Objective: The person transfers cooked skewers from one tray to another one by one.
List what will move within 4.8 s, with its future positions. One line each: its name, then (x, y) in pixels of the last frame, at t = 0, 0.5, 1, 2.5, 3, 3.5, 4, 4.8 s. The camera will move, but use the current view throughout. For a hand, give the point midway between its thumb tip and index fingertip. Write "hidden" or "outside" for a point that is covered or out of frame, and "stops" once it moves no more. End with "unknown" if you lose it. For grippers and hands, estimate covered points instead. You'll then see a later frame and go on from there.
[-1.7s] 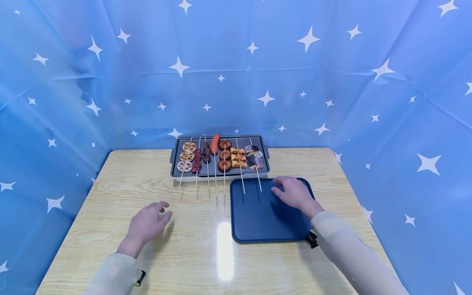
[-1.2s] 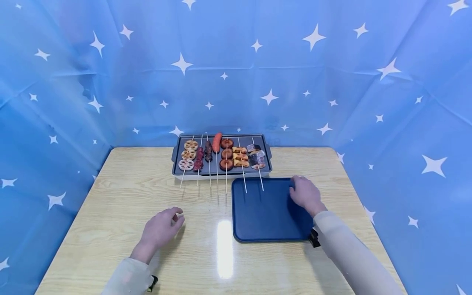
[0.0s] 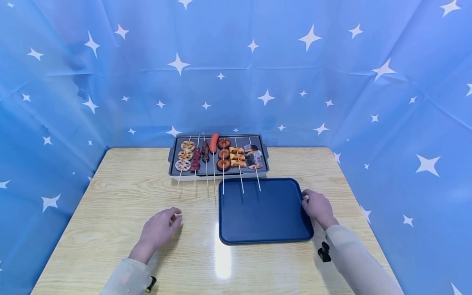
dark blue tray: (264, 211) (253, 211) (244, 212) (222, 210) (222, 211) (223, 215) stops
left hand: (187, 216) (193, 215) (197, 213) (185, 206) (185, 207) (185, 207) (185, 210) (185, 212)
right hand: (309, 199) (300, 199) (290, 199) (270, 199) (274, 185) (265, 176) (262, 177) (261, 178)

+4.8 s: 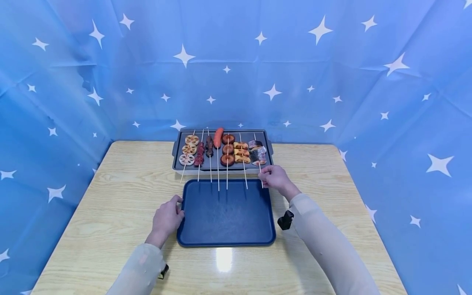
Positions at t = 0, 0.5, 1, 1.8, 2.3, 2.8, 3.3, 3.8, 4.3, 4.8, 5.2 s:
silver and black fish skewer: (258, 152) (265, 157) (272, 184) (266, 202) (263, 202) stops
right hand: (265, 175) (278, 186) (287, 219) (275, 238) (271, 236) (270, 235) (271, 234) (273, 226) (265, 196) (252, 184) (249, 180)

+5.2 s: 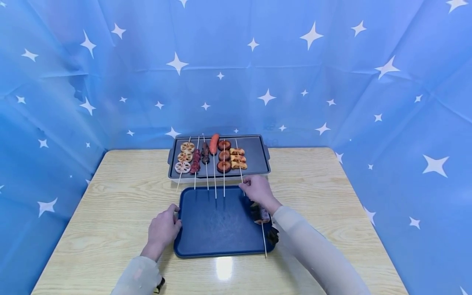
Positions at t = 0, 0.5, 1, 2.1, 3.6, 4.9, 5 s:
yellow rolls skewer: (238, 158) (238, 158) (238, 159) (243, 159) (246, 205) stops
right hand: (246, 185) (246, 183) (246, 183) (251, 189) (257, 242) (253, 240) (253, 240)

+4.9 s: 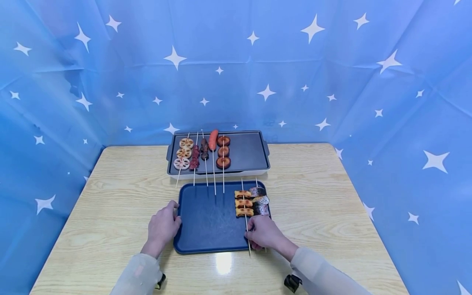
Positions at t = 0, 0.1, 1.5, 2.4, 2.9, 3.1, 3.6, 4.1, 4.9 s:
right hand: (253, 236) (253, 236) (252, 220) (238, 185) (232, 176) (231, 175) (227, 175) (230, 177) (240, 183)

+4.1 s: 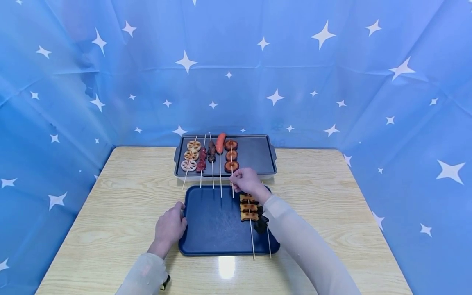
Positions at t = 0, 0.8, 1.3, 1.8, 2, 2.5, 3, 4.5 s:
brown mushroom skewer: (232, 156) (239, 159) (239, 170) (241, 188) (240, 196) (234, 207) stops
right hand: (237, 180) (246, 187) (247, 202) (249, 226) (248, 235) (243, 243) (239, 243) (243, 235)

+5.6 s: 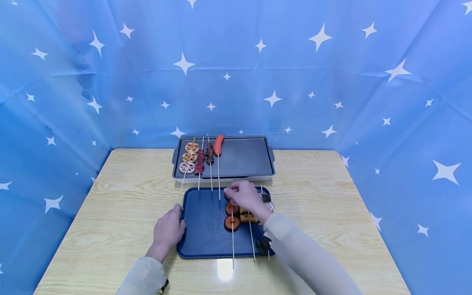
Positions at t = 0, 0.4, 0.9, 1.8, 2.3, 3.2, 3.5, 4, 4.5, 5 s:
red sausage skewer: (218, 145) (218, 145) (218, 145) (218, 146) (219, 145) (220, 162) (223, 173) (222, 188) (218, 195) (219, 199)
right hand: (230, 191) (225, 189) (223, 187) (224, 187) (225, 192) (234, 224) (236, 237) (233, 256) (231, 262) (228, 264)

